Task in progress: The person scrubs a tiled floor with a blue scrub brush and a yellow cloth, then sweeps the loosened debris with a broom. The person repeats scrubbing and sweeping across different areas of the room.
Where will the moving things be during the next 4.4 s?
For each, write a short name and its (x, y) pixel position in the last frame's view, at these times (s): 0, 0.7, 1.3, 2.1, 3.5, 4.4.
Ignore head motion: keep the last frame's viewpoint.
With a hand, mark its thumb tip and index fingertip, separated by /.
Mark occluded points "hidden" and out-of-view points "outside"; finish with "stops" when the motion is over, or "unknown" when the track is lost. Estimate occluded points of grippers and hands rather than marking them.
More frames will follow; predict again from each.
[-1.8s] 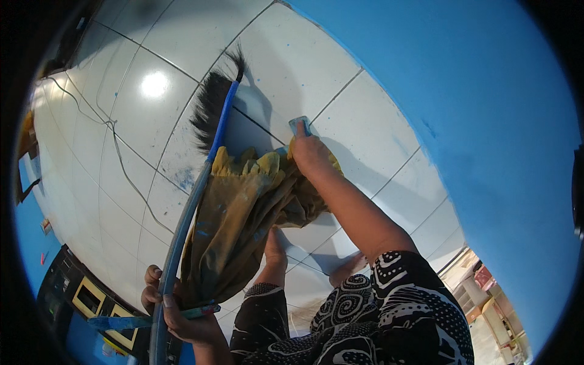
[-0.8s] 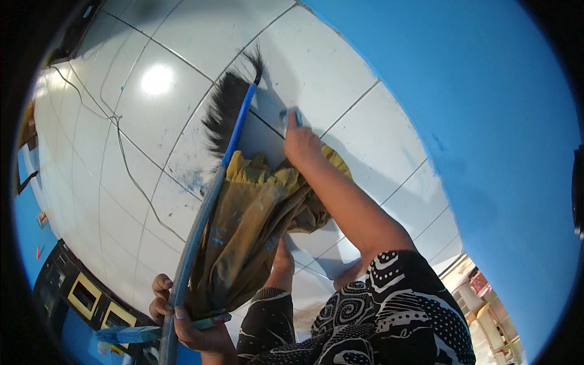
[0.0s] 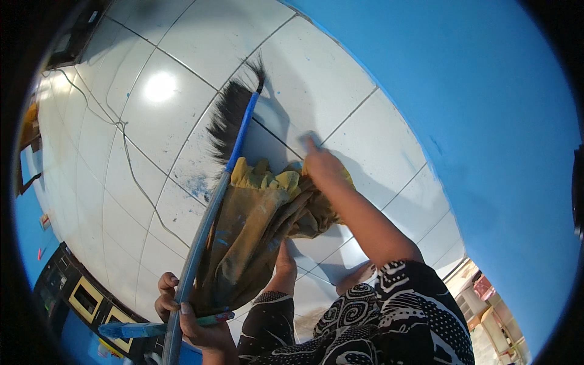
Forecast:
blue-handled broom with black bristles: (206, 222) (207, 219) (213, 217) (205, 218) (198, 222) (234, 248)
yellow-brown ruffled cloth: (260, 226) (264, 216) (281, 213) (252, 228) (241, 234) (311, 250)
blue paintbrush: (153, 328) (154, 325) (159, 326) (152, 324) (146, 322) (193, 323)
small scraper with teal handle: (312, 148) (386, 118) (368, 128) (292, 136) (302, 90) (348, 184)
left hand: (185, 306)/(178, 300) (183, 303)/(176, 293) (187, 302)/(178, 294) (182, 300)/(171, 297) (177, 299)/(170, 298) (236, 307)/(209, 290)
right hand: (315, 157)/(313, 137) (379, 121)/(388, 108) (359, 133)/(373, 122) (291, 147)/(297, 128) (294, 97)/(302, 82) (352, 204)/(353, 179)

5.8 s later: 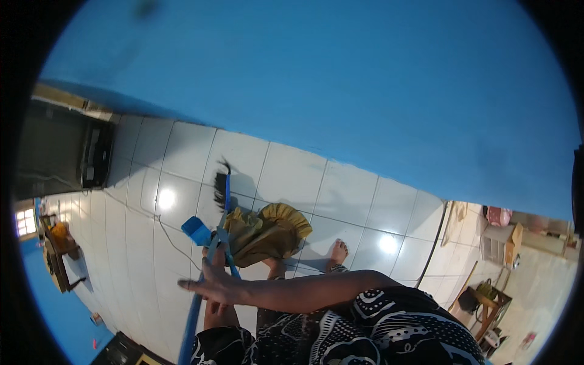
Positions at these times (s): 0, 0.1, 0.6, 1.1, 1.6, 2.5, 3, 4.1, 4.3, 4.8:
blue-handled broom with black bristles: (214, 248) (218, 243) (356, 249) (461, 284) (465, 275) (318, 301) (290, 279) (224, 221) (221, 267) (372, 291)
yellow-brown ruffled cloth: (263, 234) (270, 228) (281, 249) (326, 274) (346, 285) (217, 314) (205, 321) (200, 316) (198, 317) (202, 308)
blue paintbrush: (203, 237) (208, 229) (234, 252) (281, 284) (296, 292) (176, 315) (175, 321) (170, 326) (168, 326) (166, 302)
small scraper with teal handle: (227, 255) (230, 250) (248, 279) (295, 316) (306, 326) (197, 334) (192, 338) (189, 342) (187, 342) (187, 328)
left hand: (225, 244)/(219, 237) (230, 245)/(224, 237) (250, 271)/(244, 257) (301, 303)/(297, 290) (312, 311)/(309, 301) (193, 329)/(192, 323) (188, 333)/(193, 331) (184, 337)/(184, 335) (183, 337)/(183, 334) (180, 317)/(182, 314)
right hand: (195, 282)/(210, 250) (196, 281)/(219, 249) (350, 248)/(358, 258) (482, 313)/(482, 315) (459, 287)/(461, 292) (341, 339)/(341, 328) (309, 311)/(313, 293) (235, 252)/(238, 238) (247, 299)/(248, 289) (367, 332)/(371, 328)

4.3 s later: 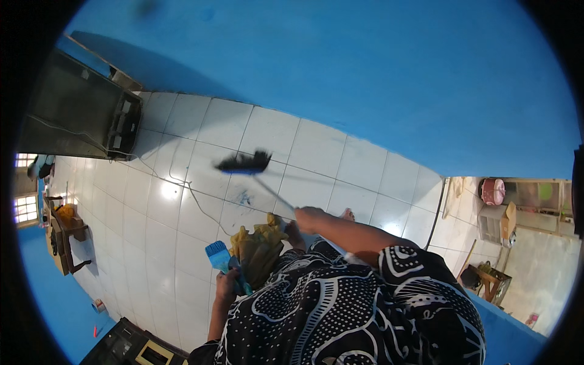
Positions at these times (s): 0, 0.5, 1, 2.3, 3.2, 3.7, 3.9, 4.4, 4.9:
blue-handled broom with black bristles: (281, 200) (399, 217) (373, 274) (416, 267) (410, 271) (402, 293) (383, 288) (400, 290) (334, 273)
yellow-brown ruffled cloth: (256, 247) (261, 238) (274, 235) (381, 248) (368, 258) (351, 264) (332, 266) (299, 269) (300, 280)
blue paintbrush: (222, 262) (224, 235) (234, 225) (364, 231) (349, 249) (323, 253) (302, 256) (270, 260) (261, 271)
small scraper with teal handle: (241, 278) (242, 262) (247, 257) (361, 263) (348, 280) (319, 281) (301, 283) (275, 290) (270, 298)
left hand: (237, 272)/(237, 269) (237, 250)/(238, 247) (245, 243)/(247, 241) (365, 250)/(364, 247) (350, 267)/(350, 264) (322, 273)/(322, 270) (304, 274)/(304, 271) (276, 277)/(277, 272) (269, 289)/(270, 286)
right hand: (304, 226)/(303, 219) (400, 255)/(402, 253) (370, 304)/(371, 300) (422, 308)/(422, 300) (415, 308)/(412, 303) (390, 318)/(390, 320) (379, 325)/(378, 318) (391, 312)/(393, 310) (347, 306)/(346, 293)

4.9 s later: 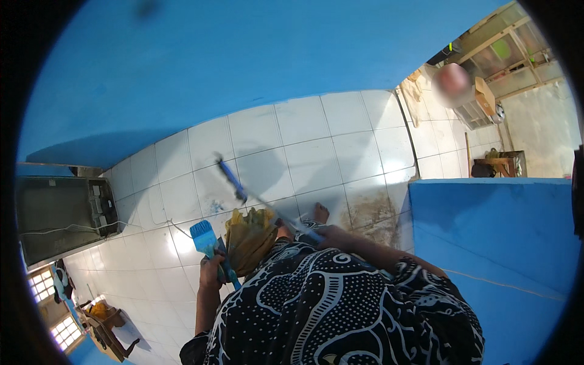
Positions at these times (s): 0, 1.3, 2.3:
blue-handled broom with black bristles: (285, 219) (326, 125) (282, 53)
yellow-brown ruffled cloth: (249, 238) (242, 202) (263, 149)
blue paintbrush: (206, 243) (196, 200) (209, 157)
small scraper with teal handle: (228, 267) (227, 219) (240, 173)
left hand: (222, 258)/(223, 255) (214, 205)/(214, 201) (230, 164)/(228, 160)
right hand: (317, 248)/(312, 236) (333, 132)/(325, 133) (277, 45)/(285, 50)

